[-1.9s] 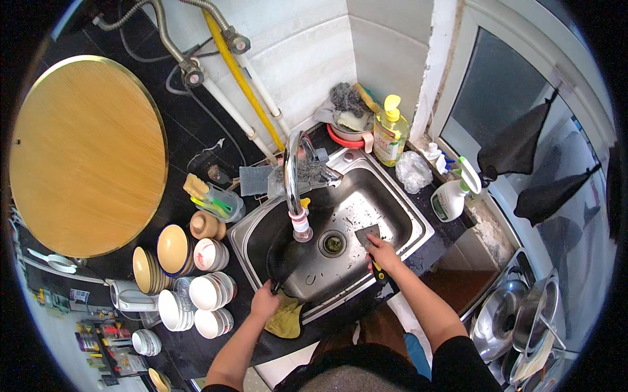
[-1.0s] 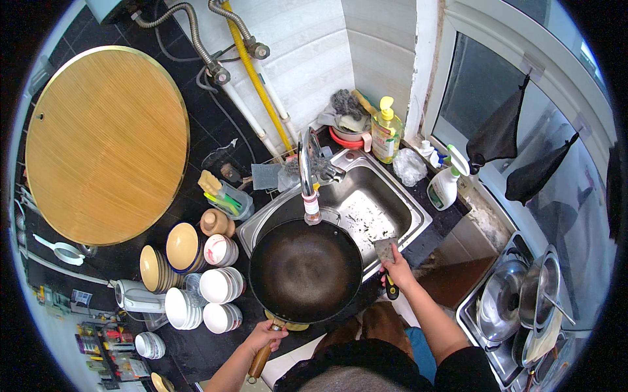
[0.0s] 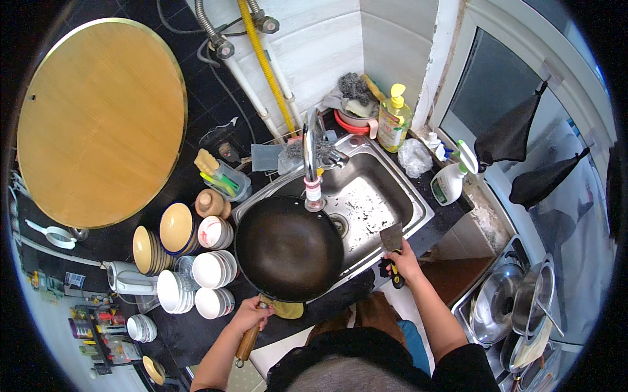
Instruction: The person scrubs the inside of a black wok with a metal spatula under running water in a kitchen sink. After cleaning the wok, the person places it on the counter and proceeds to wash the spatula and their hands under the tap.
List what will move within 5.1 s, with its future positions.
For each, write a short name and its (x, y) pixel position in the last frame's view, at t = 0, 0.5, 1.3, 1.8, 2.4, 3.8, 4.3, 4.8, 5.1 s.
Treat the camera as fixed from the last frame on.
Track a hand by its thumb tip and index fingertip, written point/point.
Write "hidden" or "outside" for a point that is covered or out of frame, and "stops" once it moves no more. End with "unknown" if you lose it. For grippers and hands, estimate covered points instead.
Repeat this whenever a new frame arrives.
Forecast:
black wok with wooden handle: (289, 250) (289, 237) (301, 237) (296, 249) (271, 279) (185, 363) (190, 344) (190, 342) (178, 349)
metal spatula with black and yellow handle: (394, 252) (394, 235) (390, 232) (383, 227) (376, 235) (225, 321) (238, 332) (255, 321) (255, 323)
left hand: (273, 312)/(272, 308) (266, 292)/(264, 290) (269, 289)/(270, 281) (267, 305)/(265, 295) (251, 347)/(250, 344) outside (222, 381)/(221, 377) (218, 377)/(213, 377) (194, 377)/(180, 377)
right hand: (388, 255)/(397, 236) (392, 252)/(398, 229) (396, 252)/(395, 231) (388, 248)/(388, 228) (381, 256)/(381, 236) (240, 330)/(222, 318) (254, 336)/(238, 332) (269, 324)/(254, 321) (271, 325)/(251, 318)

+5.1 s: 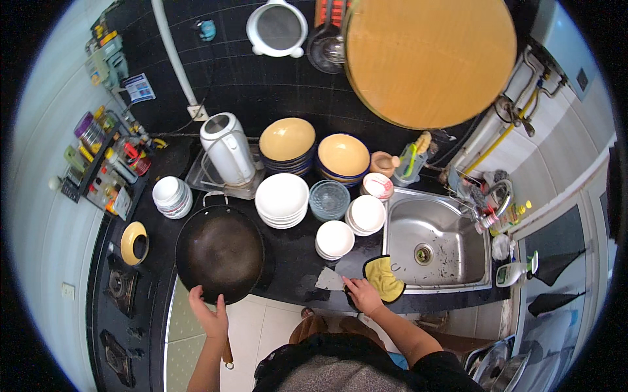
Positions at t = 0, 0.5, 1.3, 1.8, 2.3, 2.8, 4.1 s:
metal spatula with black and yellow handle: (341, 284) (405, 271) (439, 260) (443, 249) (439, 249) (434, 251) (439, 239)
left hand: (221, 298)/(202, 288) (382, 287)/(378, 280) (445, 256)/(443, 259) (446, 246)/(445, 252) (444, 247)/(444, 254) (440, 247)/(439, 253) (441, 239)/(439, 243)
right hand: (354, 294)/(346, 278) (404, 286)/(419, 268) (474, 216)/(469, 217) (472, 220)/(467, 219) (442, 244)/(449, 238) (444, 234)/(444, 234) (442, 242)/(442, 241)

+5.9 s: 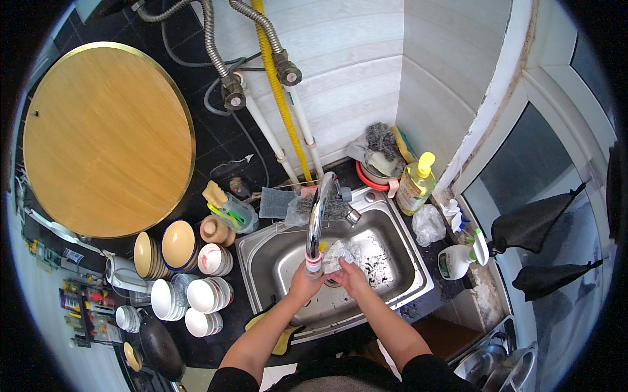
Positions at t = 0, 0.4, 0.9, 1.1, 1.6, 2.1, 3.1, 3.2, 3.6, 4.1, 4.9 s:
metal spatula with black and yellow handle: (331, 264) (338, 259) (326, 262) (315, 270) (297, 270) (297, 272) (319, 275) (318, 277) (305, 272) (306, 277) (313, 277)
left hand: (329, 277)/(319, 259) (339, 270)/(328, 255) (322, 277)/(314, 266) (316, 280)/(306, 269) (302, 282)/(290, 273) (301, 284)/(290, 276) (327, 261)/(322, 255) (324, 264)/(319, 258) (307, 274)/(305, 271) (309, 280)/(306, 275) (316, 281)/(314, 276)
right hand: (342, 259)/(337, 260) (347, 266)/(346, 261) (343, 269)/(342, 260) (342, 268)/(339, 259) (328, 251)/(319, 250) (334, 242)/(323, 239) (336, 273)/(331, 269) (333, 273)/(328, 270) (330, 265)/(321, 263) (331, 258)/(322, 255) (357, 241)/(359, 236)

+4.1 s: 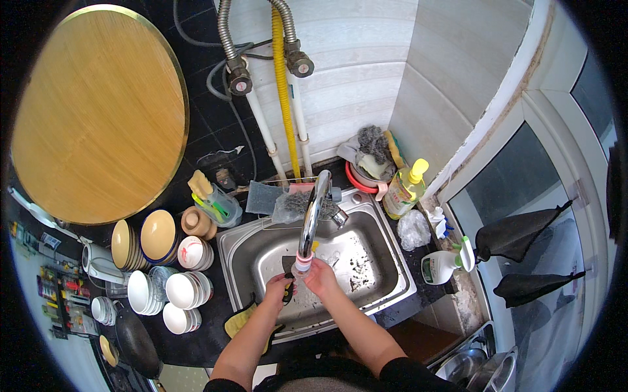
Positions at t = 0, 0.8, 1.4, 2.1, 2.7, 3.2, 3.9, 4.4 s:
metal spatula with black and yellow handle: (289, 275) (296, 275) (308, 285) (301, 286) (282, 292) (275, 303) (272, 304) (262, 309)
chrome faucet with pink and white nozzle: (313, 211) (313, 211) (318, 211) (291, 216) (280, 221) (305, 225) (312, 223) (312, 223)
left hand: (291, 279)/(288, 274) (299, 280)/(296, 275) (308, 284)/(308, 281) (301, 290)/(301, 287) (284, 298)/(282, 293) (276, 307)/(276, 303) (271, 311)/(271, 306) (263, 316)/(263, 311)
right hand: (315, 257)/(305, 254) (343, 242)/(345, 237) (341, 240)/(349, 230) (289, 270)/(299, 256) (281, 268)/(289, 246) (307, 281)/(311, 263) (307, 276)/(299, 280) (332, 307)/(336, 301)

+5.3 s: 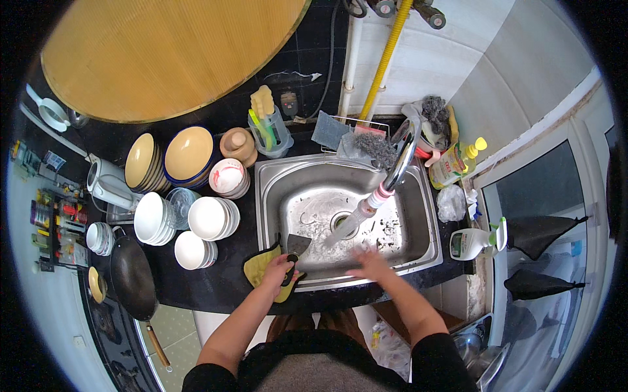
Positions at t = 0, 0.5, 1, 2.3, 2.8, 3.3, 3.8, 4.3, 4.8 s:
metal spatula with black and yellow handle: (293, 255) (307, 249) (315, 247) (293, 259) (289, 261) (290, 260) (297, 260) (300, 262) (314, 264)
left hand: (291, 263)/(291, 256) (306, 257)/(304, 250) (315, 254)/(313, 247) (288, 267)/(290, 259) (286, 268)/(289, 263) (286, 267)/(289, 263) (292, 268)/(295, 263) (295, 269)/(298, 263) (307, 270)/(308, 263)
right hand: (351, 273)/(356, 247) (345, 208)/(331, 206) (348, 213)/(338, 210) (335, 299)/(346, 288) (341, 295)/(343, 293) (358, 277)/(362, 265) (371, 271)/(370, 267) (371, 284)/(367, 273) (366, 268)/(381, 256)

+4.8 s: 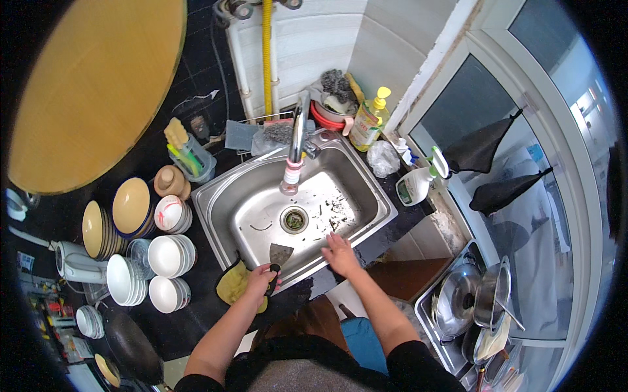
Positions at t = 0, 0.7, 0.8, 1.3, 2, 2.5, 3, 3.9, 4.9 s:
metal spatula with black and yellow handle: (277, 265) (269, 260) (268, 257) (274, 251) (273, 249) (267, 243) (279, 226) (375, 222) (384, 230)
left hand: (272, 273)/(272, 266) (268, 269)/(265, 263) (267, 268)/(265, 261) (272, 259)/(270, 253) (272, 256)/(270, 250) (268, 249)/(266, 244) (277, 225)/(272, 221) (327, 227)/(330, 223) (296, 223)/(304, 225)
right hand: (326, 248)/(336, 233) (315, 168)/(321, 171) (314, 151)/(322, 160) (314, 156)/(322, 159) (299, 191)/(294, 192) (277, 201)/(267, 202) (286, 219)/(286, 219) (379, 236)/(377, 229) (393, 247)/(392, 238)

